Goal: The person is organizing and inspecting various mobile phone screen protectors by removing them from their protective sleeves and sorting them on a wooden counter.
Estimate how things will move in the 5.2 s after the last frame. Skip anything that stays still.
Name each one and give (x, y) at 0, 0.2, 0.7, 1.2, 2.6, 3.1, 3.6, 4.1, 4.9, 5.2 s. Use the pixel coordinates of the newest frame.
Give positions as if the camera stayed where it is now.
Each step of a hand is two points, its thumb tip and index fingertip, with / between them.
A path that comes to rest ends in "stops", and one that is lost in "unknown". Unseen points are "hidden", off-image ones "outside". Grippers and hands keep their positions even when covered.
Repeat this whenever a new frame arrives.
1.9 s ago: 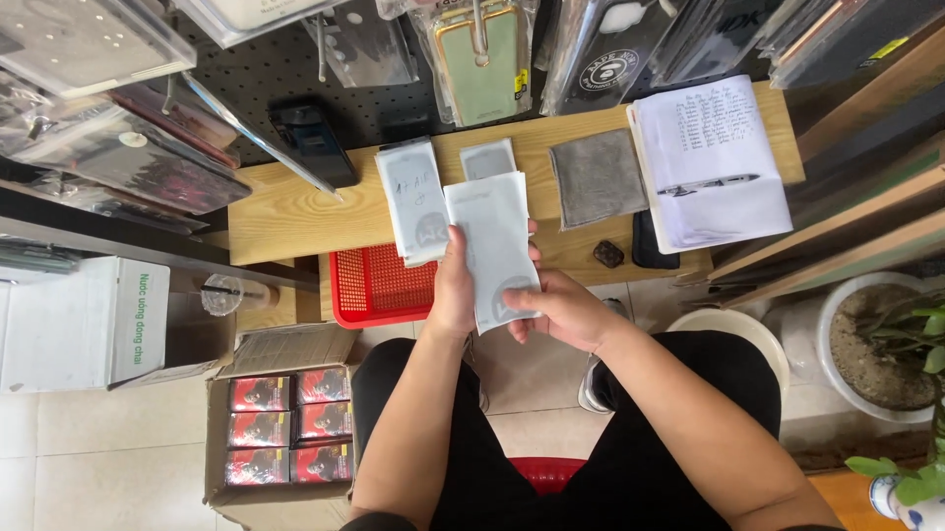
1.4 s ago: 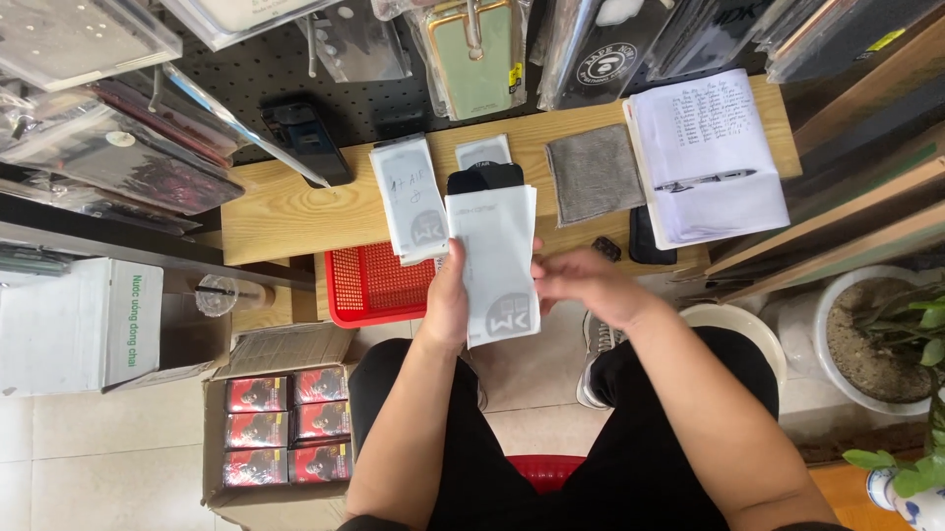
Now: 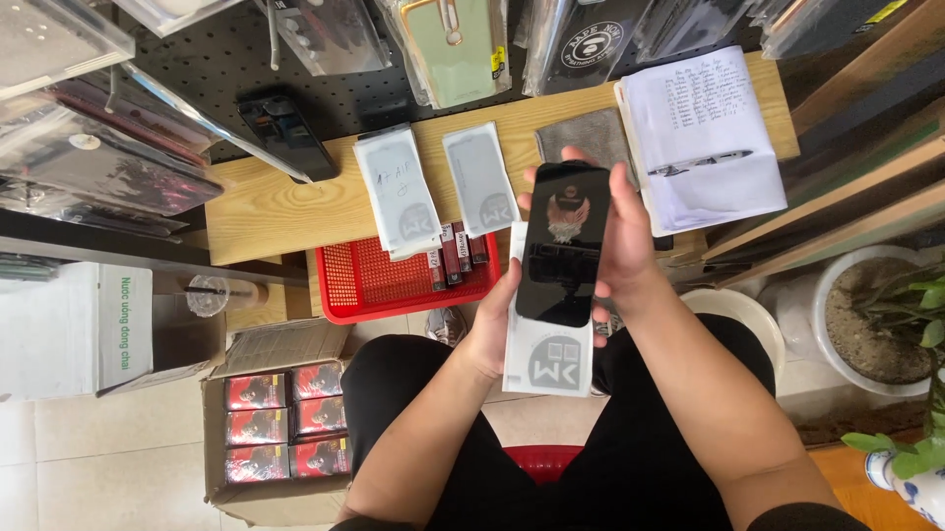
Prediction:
white protective sleeve: (549, 333) (541, 341) (505, 341) (505, 333) (488, 300) (466, 292) (418, 283) (484, 295) (421, 300) (427, 306)
black screen protector with eagle logo: (563, 245) (555, 259) (546, 312) (551, 317) (528, 272) (500, 261) (437, 235) (526, 275) (447, 267) (452, 283)
left hand: (512, 252)/(599, 272) (505, 254)/(599, 279) (505, 258)/(591, 277) (509, 269)/(596, 299) (487, 236)/(561, 239) (452, 225)/(507, 214) (388, 211)/(456, 194) (492, 245)/(545, 243) (391, 249)/(470, 225) (404, 249)/(469, 235)
right hand: (617, 169)/(576, 151) (605, 183)/(558, 168) (599, 261)/(533, 224) (595, 281)/(540, 236) (576, 256)/(556, 174) (523, 287)/(490, 228) (471, 376)/(431, 328) (546, 285)/(507, 228) (507, 339)/(498, 274) (501, 337)/(495, 278)

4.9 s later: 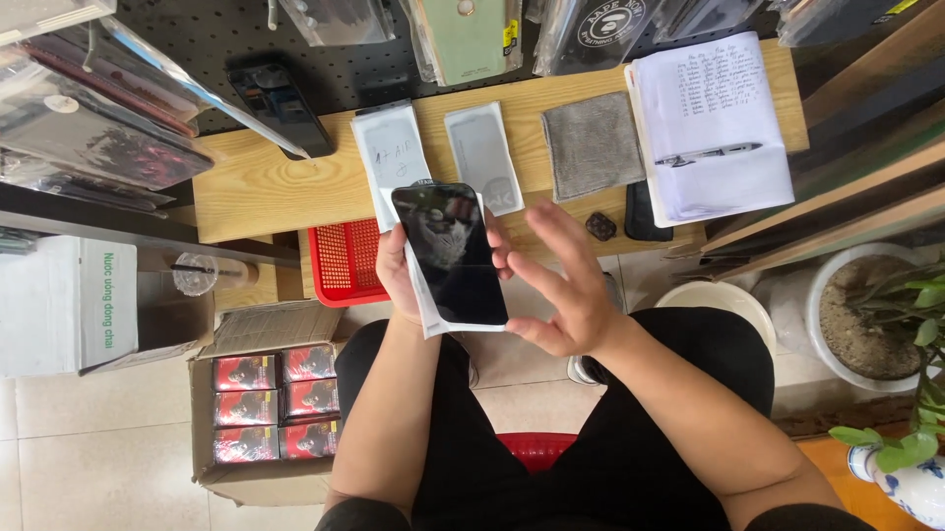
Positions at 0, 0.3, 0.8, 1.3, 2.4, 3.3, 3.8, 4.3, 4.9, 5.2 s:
white protective sleeve: (422, 288) (428, 294) (426, 291) (427, 291) (472, 288) (476, 292) (497, 281) (471, 285) (467, 272) (449, 264)
black screen protector with eagle logo: (450, 254) (455, 271) (454, 265) (456, 258) (513, 258) (510, 253) (527, 264) (509, 254) (505, 247) (481, 232)
left hand: (392, 233)/(475, 210) (405, 233)/(474, 221) (409, 229)/(480, 220) (402, 222)/(484, 211) (482, 217)/(539, 217) (473, 209)/(527, 202) (499, 221)/(546, 210) (482, 220)/(534, 208) (468, 204)/(510, 203) (434, 198)/(480, 192)
right hand: (510, 330)/(504, 263) (504, 327)/(500, 266) (505, 323)/(499, 260) (513, 318)/(505, 252) (542, 258)/(526, 179) (509, 292)/(474, 238) (533, 258)/(512, 193) (544, 232)/(535, 165) (542, 236)/(534, 163) (527, 255)/(504, 189)

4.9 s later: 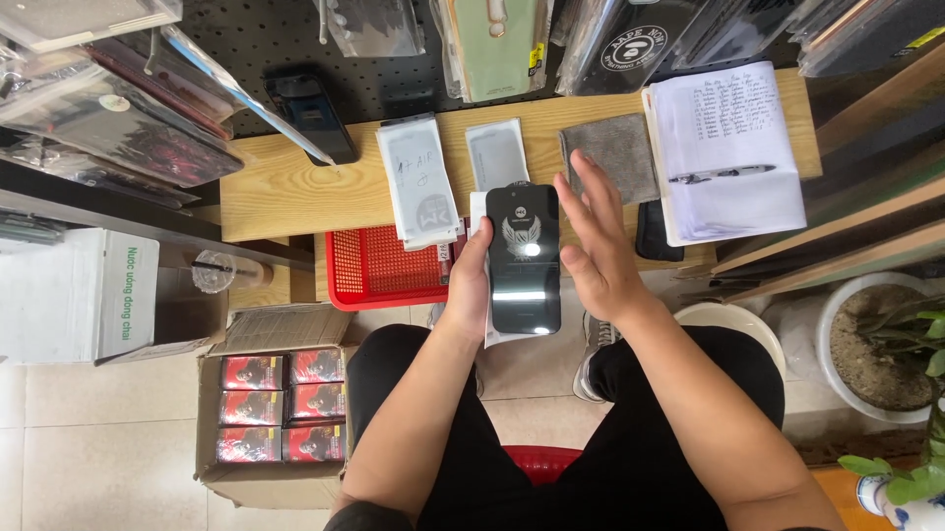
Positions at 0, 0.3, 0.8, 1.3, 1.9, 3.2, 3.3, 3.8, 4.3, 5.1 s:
white protective sleeve: (484, 280) (468, 271) (425, 266) (412, 263) (433, 270) (458, 254) (475, 261) (519, 274) (470, 260) (538, 279)
black screen protector with eagle logo: (523, 258) (500, 242) (448, 220) (431, 214) (446, 218) (477, 229) (492, 239) (541, 280) (489, 246) (561, 282)
left hand: (489, 215)/(529, 215) (456, 208)/(500, 204) (400, 192)/(466, 172) (378, 191)/(422, 155) (378, 193)/(433, 155) (446, 194)/(469, 170) (474, 206)/(472, 167) (558, 270)/(550, 201) (476, 209)/(469, 168) (576, 291)/(538, 204)
right hand: (561, 248)/(556, 178) (546, 265)/(526, 202) (526, 301)/(496, 245) (528, 313)/(499, 257) (508, 339)/(480, 286) (509, 357)/(478, 306) (519, 344)/(484, 294) (573, 262)/(545, 203) (514, 362)/(480, 308) (604, 236)/(563, 201)

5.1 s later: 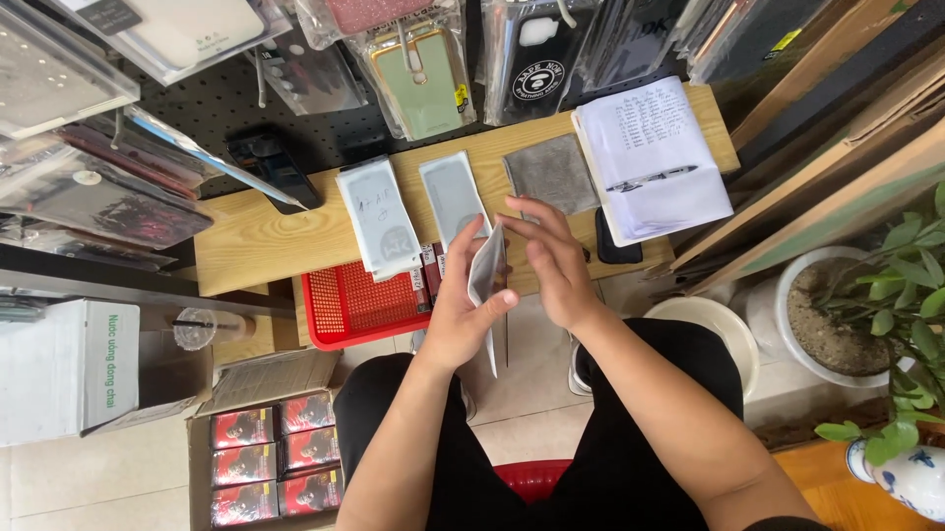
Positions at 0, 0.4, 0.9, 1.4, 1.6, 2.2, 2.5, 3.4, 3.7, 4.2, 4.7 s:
white protective sleeve: (484, 288) (471, 286) (464, 288) (476, 265) (479, 267) (465, 264) (472, 270) (452, 262) (428, 281) stops
black screen protector with eagle logo: (505, 288) (510, 287) (546, 271) (532, 253) (529, 256) (532, 255) (540, 257) (487, 257) (467, 262) stops
left hand: (517, 293)/(477, 221) (493, 272)/(460, 218) (452, 256)/(464, 215) (468, 223)/(493, 249) (464, 231)/(491, 253) (483, 219)/(482, 221) (488, 221)/(484, 221) (478, 245)/(495, 233) (427, 254)/(489, 228) (430, 259)/(487, 233) (432, 255)/(473, 226)
right hand: (533, 241)/(497, 216) (525, 235)/(511, 195) (592, 210)/(522, 193) (566, 201)/(513, 181) (552, 209)/(511, 184) (565, 191)/(510, 182) (575, 187)/(518, 182) (548, 218)/(522, 182) (518, 245)/(494, 247) stops

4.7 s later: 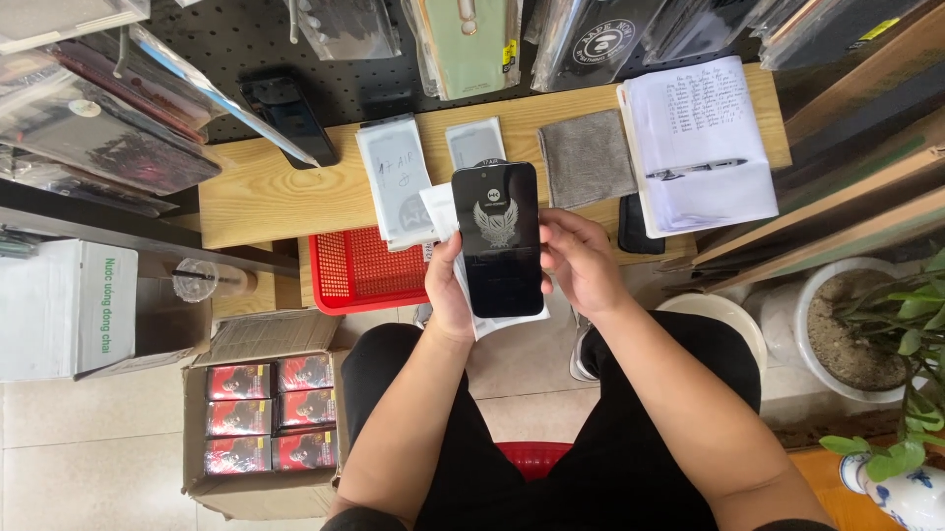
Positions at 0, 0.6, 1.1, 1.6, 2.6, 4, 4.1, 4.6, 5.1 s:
white protective sleeve: (459, 265) (461, 259) (475, 261) (530, 231) (526, 225) (531, 219) (527, 225) (514, 275) (511, 290)
black screen protector with eagle logo: (499, 239) (496, 230) (507, 229) (552, 203) (591, 239) (589, 235) (587, 235) (581, 236) (615, 197)
left hand: (463, 232)/(509, 204) (453, 218)/(502, 201) (478, 219)/(517, 202) (534, 241)/(553, 209) (506, 235)/(515, 229) (505, 235)/(513, 233) (507, 239)/(513, 232) (520, 240)/(523, 228) (518, 245)/(518, 241)
right hand: (549, 230)/(528, 227) (546, 223)/(535, 221) (546, 212)/(547, 219) (529, 232)/(568, 164) (613, 225)/(604, 148) (611, 211)/(604, 147) (606, 205)/(599, 149) (604, 195)/(585, 155) (670, 162)/(659, 146)

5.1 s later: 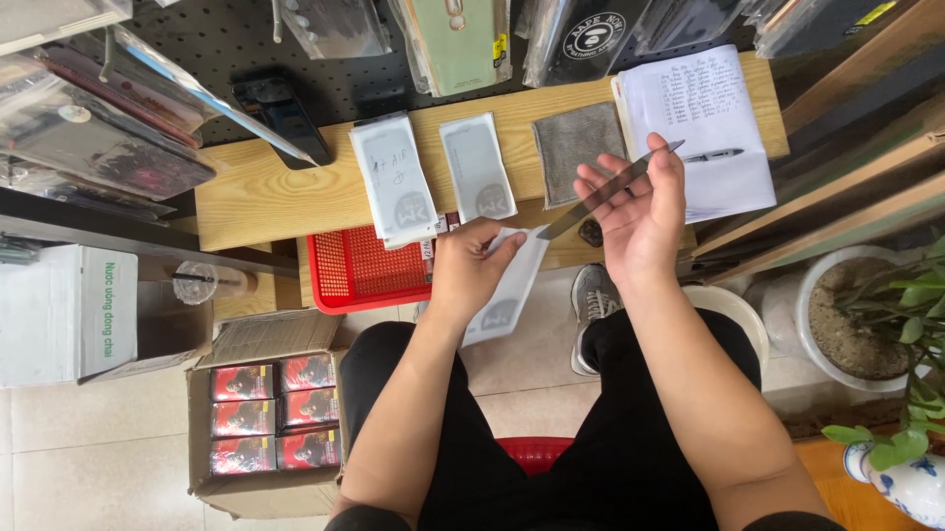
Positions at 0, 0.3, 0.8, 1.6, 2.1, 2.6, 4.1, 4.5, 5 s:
white protective sleeve: (506, 286) (517, 261) (518, 254) (536, 289) (546, 334) (547, 328) (519, 264) (518, 266) (457, 254)
black screen protector with eagle logo: (608, 190) (606, 189) (598, 190) (569, 189) (578, 203) (571, 216) hidden hidden hidden
left hand: (513, 241)/(512, 237) (522, 240)/(525, 236) (521, 242)/(527, 236) (538, 253)/(539, 254) (565, 264)/(567, 261) (555, 259)/(555, 255) (530, 248)/(524, 227) (533, 244)/(527, 227) (393, 182)/(416, 190)
right hand: (662, 154)/(652, 138) (655, 155)/(650, 143) (638, 154)/(653, 144) (622, 191)/(641, 136) (645, 174)/(602, 128) (621, 181)/(589, 141) (533, 234)/(532, 213) (534, 234)/(530, 213) (469, 329)/(475, 341)

